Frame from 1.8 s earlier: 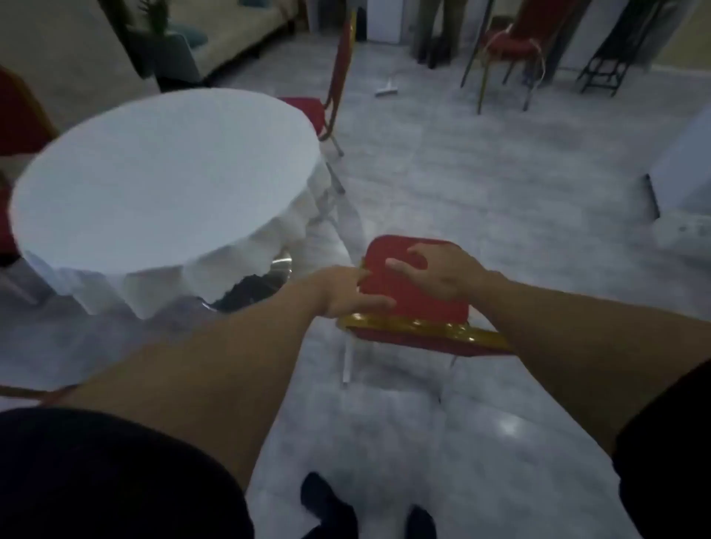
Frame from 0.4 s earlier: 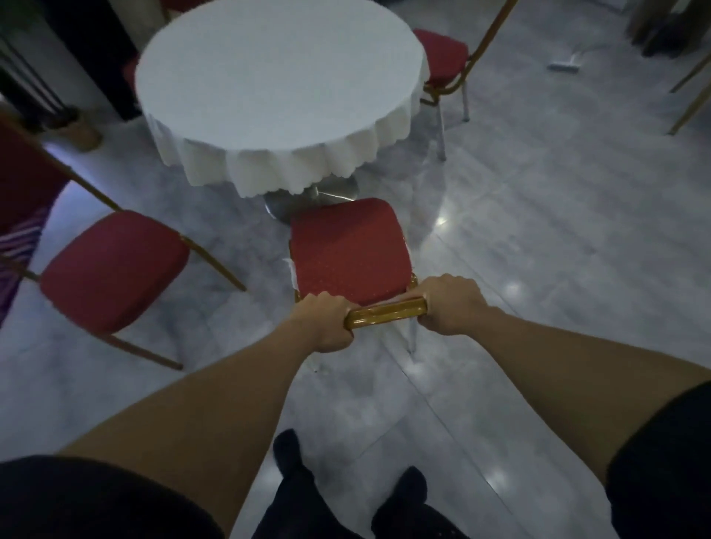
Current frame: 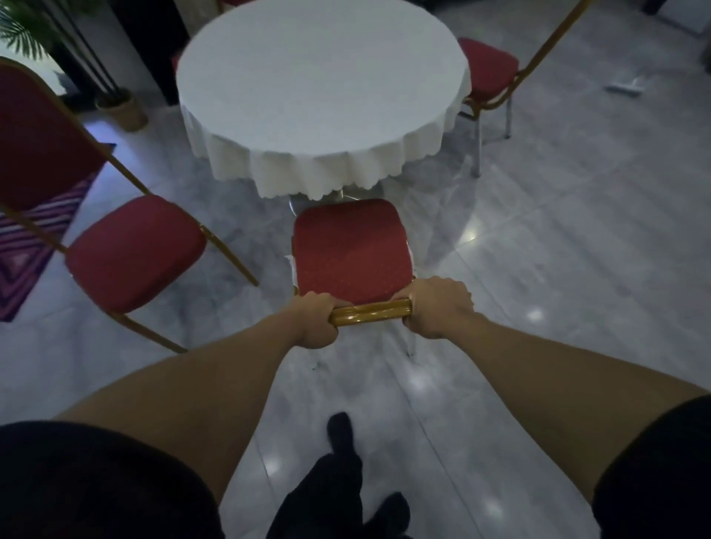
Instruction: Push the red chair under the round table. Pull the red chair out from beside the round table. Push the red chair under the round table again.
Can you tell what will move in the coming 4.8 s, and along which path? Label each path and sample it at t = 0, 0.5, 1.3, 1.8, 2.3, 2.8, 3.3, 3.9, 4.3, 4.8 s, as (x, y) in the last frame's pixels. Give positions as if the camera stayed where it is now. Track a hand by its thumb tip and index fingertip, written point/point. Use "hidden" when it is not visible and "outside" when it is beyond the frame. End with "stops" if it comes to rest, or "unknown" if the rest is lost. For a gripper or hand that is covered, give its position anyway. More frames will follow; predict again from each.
red chair with gold frame and silver legs: (353, 267) (348, 229) (360, 230) stops
red chair with gold frame and silver legs: (498, 73) (498, 73) (498, 73) (498, 73) (498, 73) (498, 73) (498, 73) (503, 43) (513, 40) (527, 30)
left hand: (326, 330)/(347, 329) (324, 228)/(347, 224) (436, 93)/(414, 99) (566, 7)/(533, 16) outside outside outside outside outside outside
right hand: (409, 313)/(397, 319) (396, 216)/(392, 220) (445, 100)/(456, 116) outside/(580, 25) outside outside outside outside outside outside

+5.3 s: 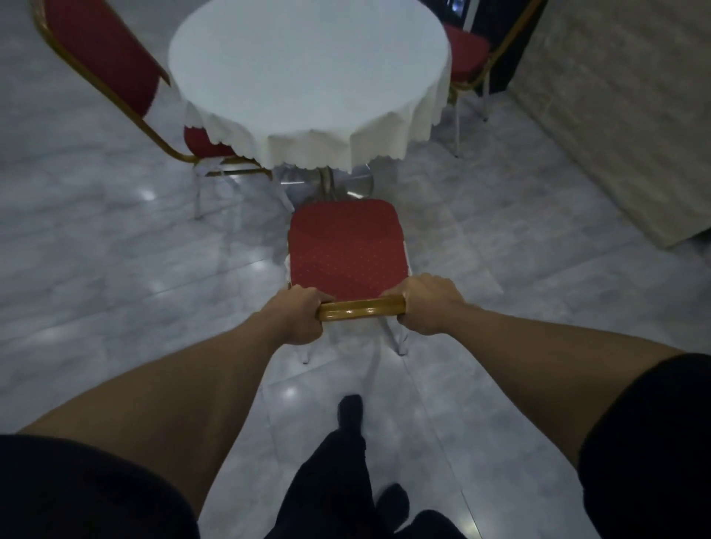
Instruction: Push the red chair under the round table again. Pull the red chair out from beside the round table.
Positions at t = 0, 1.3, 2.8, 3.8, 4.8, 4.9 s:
red chair with gold frame and silver legs: (349, 264) (367, 205) stops
red chair with gold frame and silver legs: (473, 56) (473, 56) (473, 56) (476, 31) (483, 27) (485, 26)
left hand: (312, 316)/(342, 308) (401, 119)/(372, 122) outside outside outside outside
right hand: (404, 312)/(384, 314) (416, 138)/(413, 120) outside outside outside outside

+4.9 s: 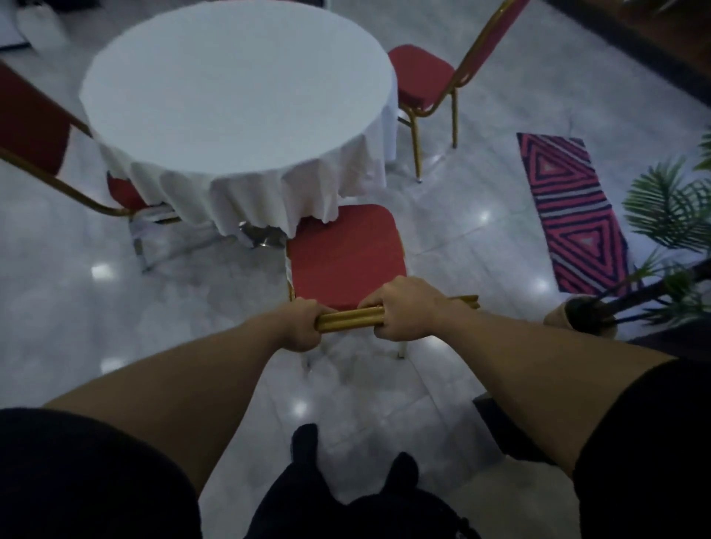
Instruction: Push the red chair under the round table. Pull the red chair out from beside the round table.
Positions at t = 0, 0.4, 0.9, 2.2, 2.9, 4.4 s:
red chair with gold frame and silver legs: (349, 270) (336, 269) (321, 241) (375, 192) stops
red chair with gold frame and gold legs: (433, 80) (433, 80) (433, 80) (433, 80) (433, 80) (430, 55)
left hand: (311, 333)/(337, 325) (301, 319)/(325, 306) (310, 244)/(325, 240) (481, 31)/(458, 34) outside (506, 3)/(496, 5)
right hand: (377, 326)/(368, 325) (402, 297)/(392, 303) (387, 207)/(374, 214) (499, 17)/(497, 28) outside outside

